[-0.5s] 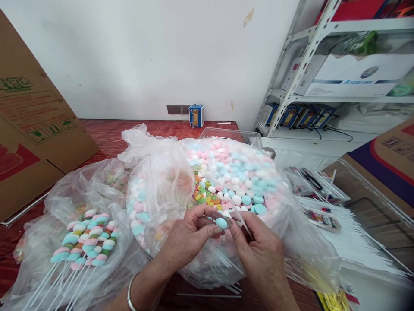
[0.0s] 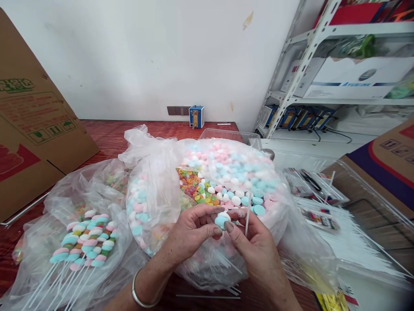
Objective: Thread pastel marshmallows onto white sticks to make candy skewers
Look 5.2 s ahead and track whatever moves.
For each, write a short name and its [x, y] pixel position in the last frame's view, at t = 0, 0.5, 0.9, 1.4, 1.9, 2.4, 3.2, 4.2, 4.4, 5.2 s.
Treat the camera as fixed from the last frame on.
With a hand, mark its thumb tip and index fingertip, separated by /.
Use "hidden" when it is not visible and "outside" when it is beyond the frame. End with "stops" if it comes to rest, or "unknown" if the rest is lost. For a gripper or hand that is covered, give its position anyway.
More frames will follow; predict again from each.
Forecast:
white stick: [248, 216] [229, 223] [225, 226] [226, 232] [221, 219] [216, 206] [229, 211] [232, 212] [234, 208] [226, 213]
blue and white marshmallow: [223, 220] [211, 205] [211, 205] [215, 211] [215, 209] [210, 198] [223, 202] [226, 203] [229, 200] [220, 204]
left hand: [224, 229]/[225, 212] [216, 209]/[210, 201] [217, 210]/[209, 201] [218, 217]/[218, 208] [205, 214]/[213, 195] [192, 191]/[196, 189] [199, 198]/[204, 193] [205, 195]/[211, 190] [197, 185]/[204, 184] [200, 184]/[202, 185]
right hand: [227, 221]/[227, 218] [236, 241]/[227, 226] [234, 247]/[222, 235] [229, 242]/[220, 250] [227, 217]/[225, 223] [221, 209]/[218, 209] [233, 216]/[231, 214] [234, 217]/[226, 215] [238, 215]/[232, 204] [231, 217]/[224, 217]

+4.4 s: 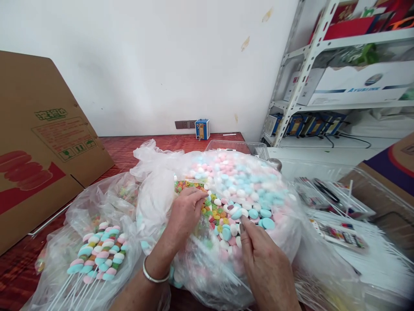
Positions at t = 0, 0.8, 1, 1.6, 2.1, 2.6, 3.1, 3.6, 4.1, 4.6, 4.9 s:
white stick: [241, 221] [233, 227] [230, 224] [237, 240] [247, 221] [241, 209] [243, 214] [255, 218] [241, 241] [240, 237] [237, 234]
blue and white marshmallow: [235, 213] [226, 217] [224, 214] [228, 227] [244, 211] [237, 201] [237, 206] [251, 208] [238, 232] [236, 229] [234, 223]
dark gummy ring: hidden hidden hidden hidden hidden hidden [234, 198] [249, 200] [234, 223] [232, 219] [230, 214]
white marshmallow: hidden hidden hidden hidden hidden hidden [229, 212] [227, 205] [224, 201] [227, 204] [226, 204]
left hand: [203, 197]/[210, 196] [206, 196]/[208, 197] [211, 198]/[210, 201] [221, 217]/[221, 216] [223, 206]/[225, 212] [225, 205]/[229, 212] [232, 209]/[231, 210] [232, 208]/[228, 203] [229, 205]/[222, 197] [230, 210]/[228, 202] [225, 210]/[226, 202]
right hand: [246, 229]/[239, 217] [238, 231]/[231, 231] [236, 229]/[229, 229] [239, 247]/[233, 236] [241, 219]/[239, 230] [240, 210]/[239, 217] [236, 214]/[233, 213] [247, 217]/[244, 227] [236, 238]/[232, 267] [233, 233]/[220, 241] [229, 228]/[220, 240]

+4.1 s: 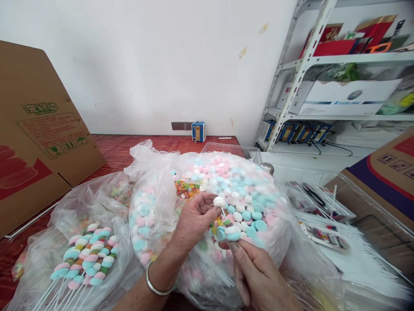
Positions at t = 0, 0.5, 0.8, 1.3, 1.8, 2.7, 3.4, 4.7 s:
white stick: [235, 242] [234, 238] [231, 235] [226, 221] [213, 233] [209, 214] [209, 217] [218, 218]
blue and white marshmallow: [232, 233] [231, 230] [228, 224] [222, 214] [206, 224] [205, 208] [205, 211] [214, 213]
dark gummy ring: [228, 225] [227, 220] [225, 216] [217, 207] [202, 218] [203, 203] [202, 205] [210, 206]
white marshmallow: [219, 202] [222, 205] [221, 205] [213, 200] [201, 213] [200, 198] [199, 200] [207, 200]
left hand: [224, 206]/[217, 199] [224, 211]/[223, 204] [220, 211]/[221, 204] [199, 201]/[201, 191] [196, 200]/[204, 208] [188, 185]/[189, 186] [190, 188]/[189, 190] [204, 192]/[201, 188]
right hand: [230, 239]/[225, 267] [227, 234]/[214, 242] [224, 229]/[215, 241] [223, 222]/[222, 234] [218, 243]/[211, 242] [211, 218]/[209, 226] [211, 220]/[209, 229] [219, 222]/[215, 235]

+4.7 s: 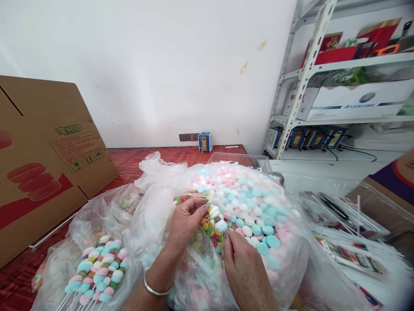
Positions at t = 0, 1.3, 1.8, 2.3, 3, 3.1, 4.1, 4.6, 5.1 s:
white stick: [226, 232] [249, 228] [265, 238] [264, 255] [256, 246] [254, 246] hidden hidden hidden
blue and white marshmallow: [221, 226] [245, 219] [261, 227] [259, 240] [254, 235] [252, 236] hidden hidden hidden
dark gummy ring: [217, 219] [241, 215] [258, 220] [257, 232] [253, 226] [251, 227] hidden hidden hidden
white marshmallow: [214, 213] [239, 210] [254, 212] [254, 223] [252, 217] [250, 218] hidden hidden hidden
green gummy ring: [208, 205] [234, 205] [250, 205] [250, 213] [248, 209] [247, 209] hidden hidden hidden
blue and white marshmallow: hidden [229, 251] [229, 251] [236, 245] [239, 237] [240, 240] [216, 214] [218, 216] [222, 221]
left hand: [210, 205]/[208, 200] [224, 219]/[229, 216] [227, 244]/[235, 233] [237, 249]/[241, 247] [238, 244]/[235, 244] [238, 246]/[237, 249] [219, 219]/[215, 210] [220, 223]/[217, 211] [224, 228]/[223, 219]
right hand: [227, 237]/[224, 251] [247, 230]/[247, 234] [254, 231]/[258, 244] [249, 246]/[251, 250] [246, 239]/[242, 234] [246, 239]/[240, 236] unknown

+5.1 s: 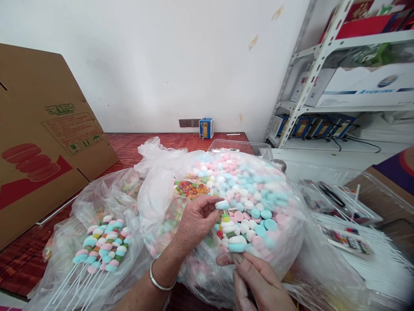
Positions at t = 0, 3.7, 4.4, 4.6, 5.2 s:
bunch of white sticks: hidden hidden [191, 232] [192, 224] [193, 218]
left hand: [224, 211]/[224, 202] [109, 236]/[99, 226] [166, 244]/[166, 247] [171, 240]/[173, 241] [194, 235]/[196, 227]

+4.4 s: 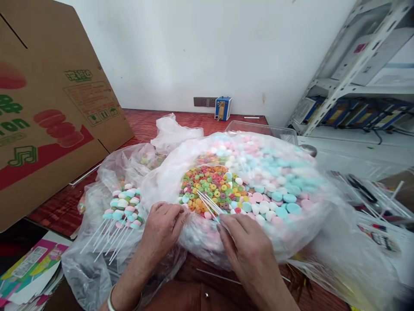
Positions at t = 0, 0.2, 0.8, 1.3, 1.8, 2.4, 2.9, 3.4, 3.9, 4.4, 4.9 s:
bunch of white sticks: [211, 205] [210, 199] [210, 194] [211, 196] [368, 204] hidden hidden hidden hidden hidden hidden
white stick: hidden hidden hidden hidden [238, 240] [235, 237] [239, 232] [241, 228] [253, 209] [246, 178] [266, 189]
left hand: [185, 213]/[184, 215] [190, 210]/[192, 211] [212, 209]/[215, 201] [213, 210]/[215, 202] [217, 212]/[215, 213] [218, 222]/[220, 207] [216, 219]/[217, 220] [244, 205]/[255, 217] [248, 189]/[252, 193] [240, 182]/[242, 185] [251, 169]/[252, 173]
right hand: [225, 228]/[221, 223] [222, 216]/[217, 214] [224, 205]/[224, 211] [226, 205]/[226, 213] [307, 206]/[311, 210] [261, 259]/[251, 252] [261, 241]/[255, 240] [240, 264]/[232, 236] [265, 230]/[251, 215] [251, 183]/[245, 182] [255, 183]/[253, 185]

